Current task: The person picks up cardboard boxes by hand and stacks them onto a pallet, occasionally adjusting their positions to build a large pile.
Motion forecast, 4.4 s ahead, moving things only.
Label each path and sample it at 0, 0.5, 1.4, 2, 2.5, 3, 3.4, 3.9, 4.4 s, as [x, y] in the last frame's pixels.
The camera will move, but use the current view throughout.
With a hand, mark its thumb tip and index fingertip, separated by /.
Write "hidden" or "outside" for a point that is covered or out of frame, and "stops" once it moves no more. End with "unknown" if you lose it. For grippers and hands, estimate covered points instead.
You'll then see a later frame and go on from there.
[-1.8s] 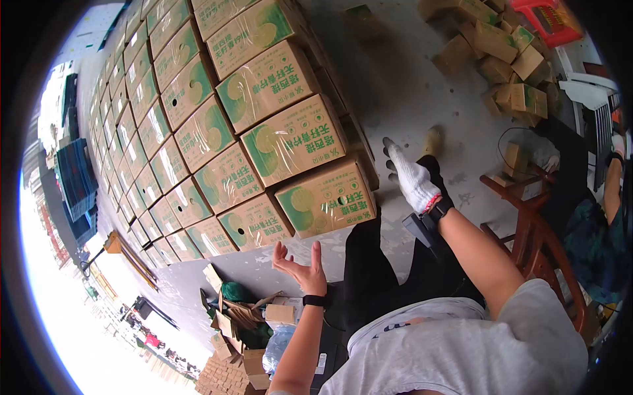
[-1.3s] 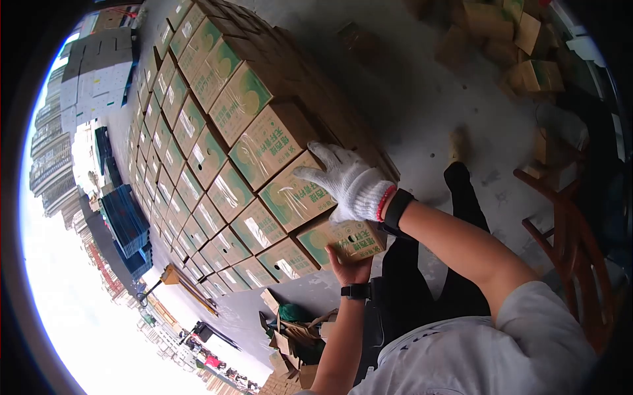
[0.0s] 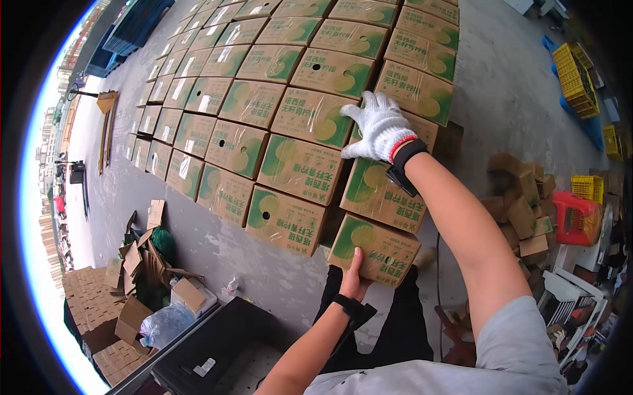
brown carton with green lime print and a hole: [374, 251] [373, 251] [360, 255] stops
brown carton with green lime print: [384, 194] [386, 196] [398, 197] [384, 197] [376, 195] [371, 195] stops
left hand: [355, 250]/[364, 247] [355, 249]/[363, 246] [361, 258]/[350, 241] [396, 171]/[369, 144] [392, 182]/[371, 153] [382, 233]/[374, 195] stops
right hand: [351, 152]/[351, 113] [357, 149]/[359, 116] [437, 224]/[434, 199] [421, 200]/[421, 186] [427, 219]/[425, 208] [398, 238]/[401, 221] [413, 208]/[418, 189] [394, 232]/[399, 221] [394, 241]/[394, 227]

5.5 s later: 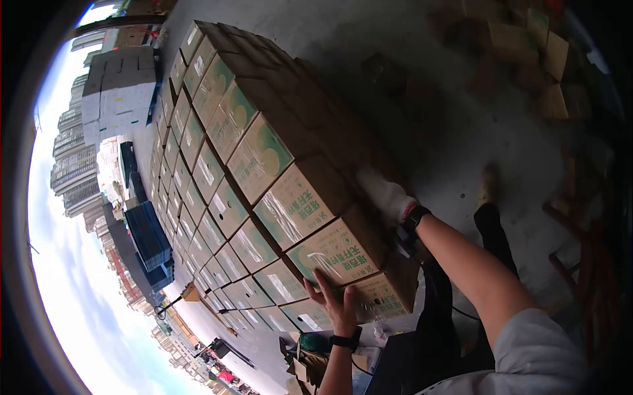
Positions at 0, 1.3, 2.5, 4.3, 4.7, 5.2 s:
left hand: [353, 287]/[315, 272] [356, 290]/[315, 275] [372, 308]/[339, 293] [375, 332]/[349, 329] [364, 327]/[326, 315] [353, 291]/[313, 276]
right hand: [371, 192]/[356, 182] [319, 125]/[314, 114] [269, 45]/[281, 47] [327, 61]/[338, 67] [373, 121]/[363, 113] [419, 187]/[408, 172]

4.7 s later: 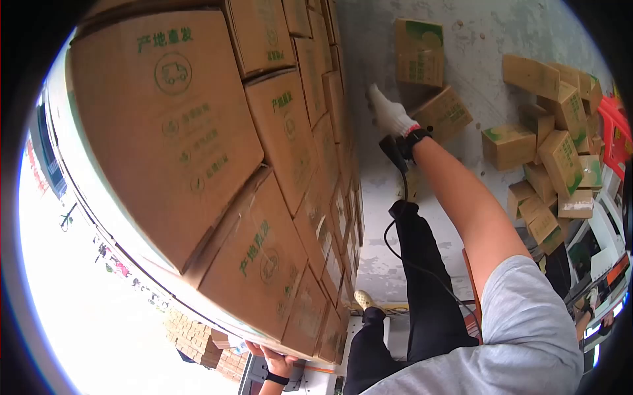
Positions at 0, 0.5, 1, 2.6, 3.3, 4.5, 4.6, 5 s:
brown carton with green lime print and a hole: [331, 334] [331, 334] [331, 334] [331, 334] [336, 308] [327, 322] [326, 322] [345, 301]
left hand: [295, 360]/[257, 342] [298, 357]/[256, 340] [293, 361]/[259, 359] [294, 356]/[302, 343] [305, 306]/[328, 286] [301, 311]/[317, 292] [301, 311]/[316, 293] [311, 300]/[328, 280]
right hand: [368, 108]/[362, 89] [379, 217]/[376, 195] [388, 325]/[386, 301] [360, 354]/[364, 326] unknown

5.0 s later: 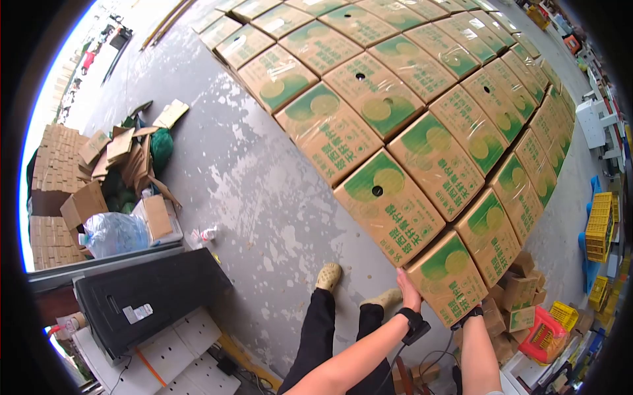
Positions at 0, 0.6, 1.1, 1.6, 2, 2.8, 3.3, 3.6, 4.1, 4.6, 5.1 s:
brown carton with green lime print and a hole: [447, 279] [438, 278] [426, 277] [420, 282] [423, 271] [430, 275] [442, 281] [402, 262] [394, 261] [399, 263] [421, 271]
left hand: [397, 269]/[408, 268] [402, 269]/[414, 271] [405, 273]/[411, 271] [406, 284]/[410, 282] [406, 291]/[405, 277] [411, 292]/[410, 282] [415, 301]/[415, 283] [400, 286]/[401, 273] [397, 283]/[397, 271] [404, 295]/[408, 279] [418, 275]/[412, 262]

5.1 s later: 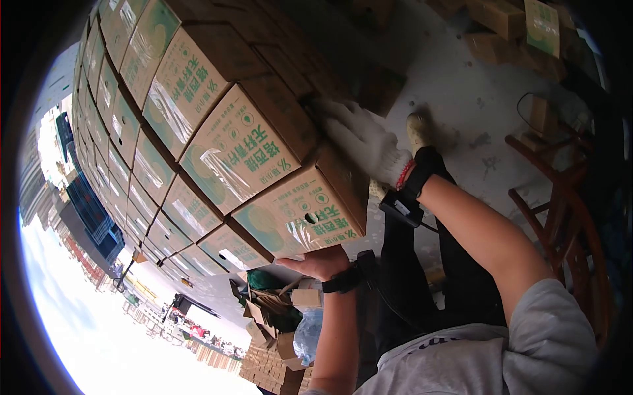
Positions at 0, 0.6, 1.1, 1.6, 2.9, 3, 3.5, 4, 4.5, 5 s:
left hand: [276, 255]/[287, 221] [265, 254]/[277, 222] [265, 255]/[282, 223] [324, 290]/[332, 278] [299, 293]/[301, 274] [293, 268]/[287, 251] [292, 221]/[282, 214] [291, 218]/[281, 212] [287, 224]/[276, 218] [285, 224]/[278, 216]
right hand: [334, 137]/[319, 114] [333, 142]/[325, 112] [340, 154]/[328, 130] [487, 245]/[492, 222] [371, 338]/[382, 313] [371, 309]/[382, 285] [349, 277]/[353, 260] [313, 268]/[315, 244] [313, 256]/[311, 225] [314, 247]/[314, 212]

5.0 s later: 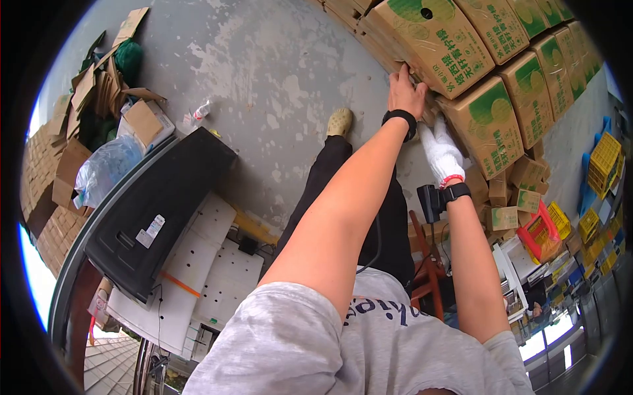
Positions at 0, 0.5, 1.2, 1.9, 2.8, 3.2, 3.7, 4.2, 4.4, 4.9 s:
left hand: [424, 86]/[405, 66] [422, 82]/[408, 65] [417, 86]/[399, 69] [448, 123]/[436, 111] [473, 157]/[443, 96] [478, 163]/[438, 117] [476, 159]/[438, 110] [490, 157]/[445, 105] [482, 134]/[441, 102] [441, 145]/[426, 121]
right hand: [421, 126]/[440, 116] [424, 114]/[442, 116] [428, 129]/[430, 122] [480, 163]/[472, 151] [528, 152]/[511, 135] [523, 146]/[505, 133] [503, 142]/[485, 132] [524, 158]/[505, 140] [526, 161]/[505, 142] [497, 203]/[489, 187]

